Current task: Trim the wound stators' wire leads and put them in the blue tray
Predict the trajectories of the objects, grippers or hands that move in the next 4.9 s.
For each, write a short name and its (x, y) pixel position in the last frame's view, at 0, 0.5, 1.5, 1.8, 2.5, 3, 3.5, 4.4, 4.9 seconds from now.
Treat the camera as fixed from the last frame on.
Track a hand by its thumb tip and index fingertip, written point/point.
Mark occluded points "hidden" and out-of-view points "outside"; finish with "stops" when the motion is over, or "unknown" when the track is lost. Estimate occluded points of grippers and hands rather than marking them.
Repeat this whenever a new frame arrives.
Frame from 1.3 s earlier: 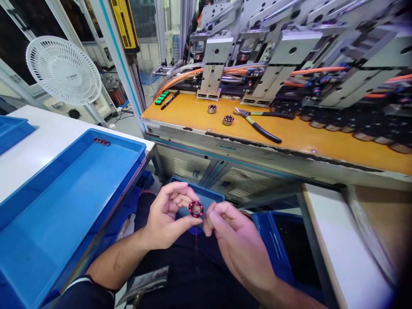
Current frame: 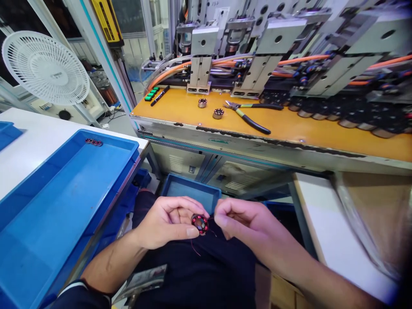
red-wound stator: (200, 224) (205, 232) (204, 239) (201, 241) (201, 237) (207, 229) (207, 217) (208, 219) (210, 216)
left hand: (200, 238)/(205, 215) (206, 248)/(211, 223) (206, 276)/(212, 225) (204, 279)/(210, 233) (199, 260)/(209, 228) (208, 249)/(216, 218) (200, 245)/(193, 230) (196, 263)/(191, 227) (203, 234)/(210, 210)
right hand: (213, 216)/(225, 232) (206, 207)/(217, 222) (213, 231)/(224, 253) (229, 258)/(230, 262) (217, 240)/(211, 242) (221, 227)/(217, 234) (224, 218)/(218, 221) unknown

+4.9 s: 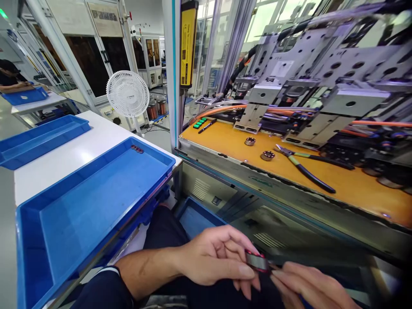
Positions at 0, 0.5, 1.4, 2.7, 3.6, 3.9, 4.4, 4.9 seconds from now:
red-wound stator: (257, 262) (258, 279) (251, 248) (262, 251) (242, 247) (250, 261) (244, 245) (219, 219)
green and black cutting pliers: (301, 164) (301, 164) (301, 164) (301, 164) (301, 164) (301, 164) (301, 164) (324, 203)
left hand: (251, 278)/(255, 256) (252, 277)/(259, 274) (254, 273)/(243, 247) (270, 285)/(266, 243) (246, 259)/(257, 252) (253, 273)/(273, 268) (243, 255)/(256, 256) (221, 226)/(228, 222)

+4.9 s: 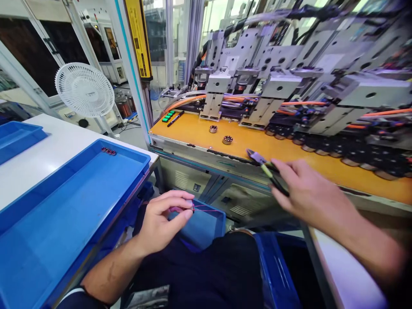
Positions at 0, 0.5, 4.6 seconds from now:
red-wound stator: (187, 207) (196, 210) (194, 223)
green and black cutting pliers: (270, 173) (222, 258) (222, 264)
left hand: (190, 213)/(194, 208) (197, 219)/(204, 215) (190, 230)/(192, 224)
right hand: (268, 185)/(267, 166) (223, 282)/(213, 240) (221, 293)/(211, 246)

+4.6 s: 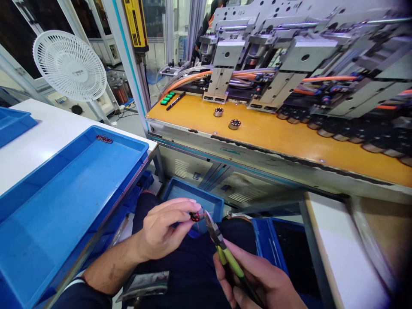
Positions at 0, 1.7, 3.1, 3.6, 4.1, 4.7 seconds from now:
red-wound stator: (196, 215) (108, 137) (112, 144) stops
copper-wound stator: (218, 112) (218, 112) (201, 194) (200, 208) (201, 210) (210, 223)
green and black cutting pliers: (226, 256) hidden (264, 128) stops
left hand: (191, 221)/(195, 218) (114, 139)/(110, 138) (212, 202)/(200, 155) (202, 222)/(185, 174) (207, 229)/(189, 174) (217, 244)/(205, 193)

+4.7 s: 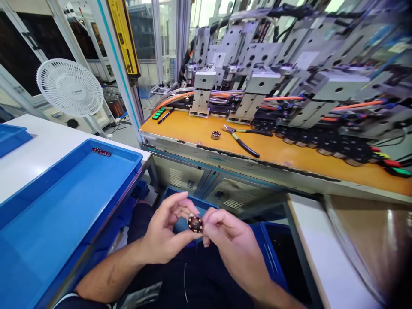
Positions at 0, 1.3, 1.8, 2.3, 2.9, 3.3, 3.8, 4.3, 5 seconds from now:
copper-wound stator: (195, 223) hidden hidden (211, 244) (207, 244) (202, 237) (200, 244) (199, 244) (204, 246)
left hand: (199, 239)/(187, 193) (220, 252)/(219, 241) unknown
right hand: (204, 224)/(207, 236) (220, 244)/(226, 246) unknown

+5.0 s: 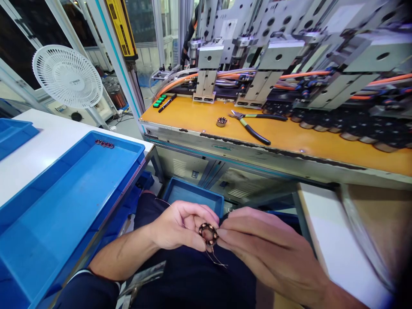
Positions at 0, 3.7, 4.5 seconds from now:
copper-wound stator: (207, 234) (202, 213) (204, 208)
left hand: (207, 259)/(215, 227) (203, 238)/(202, 209) (204, 223)/(195, 203)

